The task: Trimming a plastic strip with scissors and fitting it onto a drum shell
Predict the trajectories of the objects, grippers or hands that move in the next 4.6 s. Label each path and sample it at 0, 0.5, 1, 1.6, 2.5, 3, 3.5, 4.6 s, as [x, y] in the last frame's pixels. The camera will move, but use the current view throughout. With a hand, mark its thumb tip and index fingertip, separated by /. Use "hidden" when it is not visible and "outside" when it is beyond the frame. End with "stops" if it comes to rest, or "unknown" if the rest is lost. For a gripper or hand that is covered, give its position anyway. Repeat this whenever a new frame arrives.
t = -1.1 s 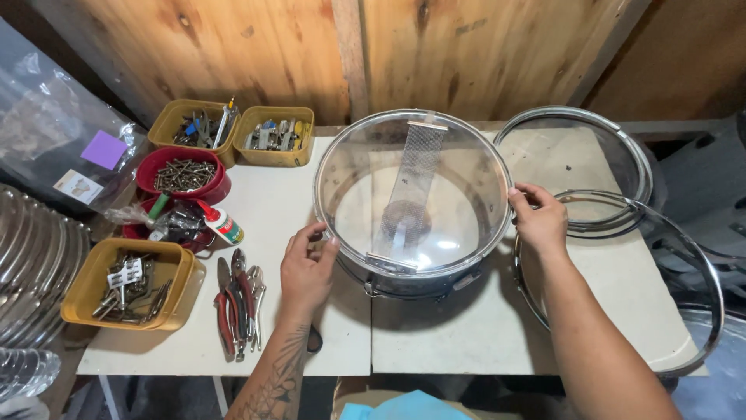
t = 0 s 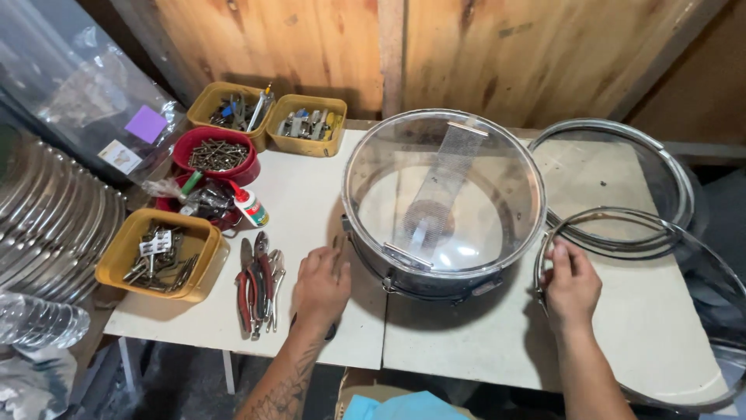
yellow tub of tension rods and drum keys: [161, 254] [161, 254] [161, 254] [163, 268] [142, 275] stops
red-handled cutting pliers: [246, 286] [246, 286] [246, 286] [246, 286] [246, 286] [238, 278] [216, 282] [216, 282]
red-handled slip-joint pliers: [262, 278] [262, 278] [262, 278] [262, 278] [262, 278] [262, 278] [258, 274] [243, 272]
left hand: [346, 264]/[339, 251] [315, 281]/[306, 264] [251, 282]/[244, 270] [179, 316]/[175, 307] [155, 289]/[99, 307] [257, 287]/[226, 277] [275, 289]/[253, 279] [289, 293]/[277, 283]
right hand: [560, 246]/[557, 241] [518, 295]/[515, 290] stops

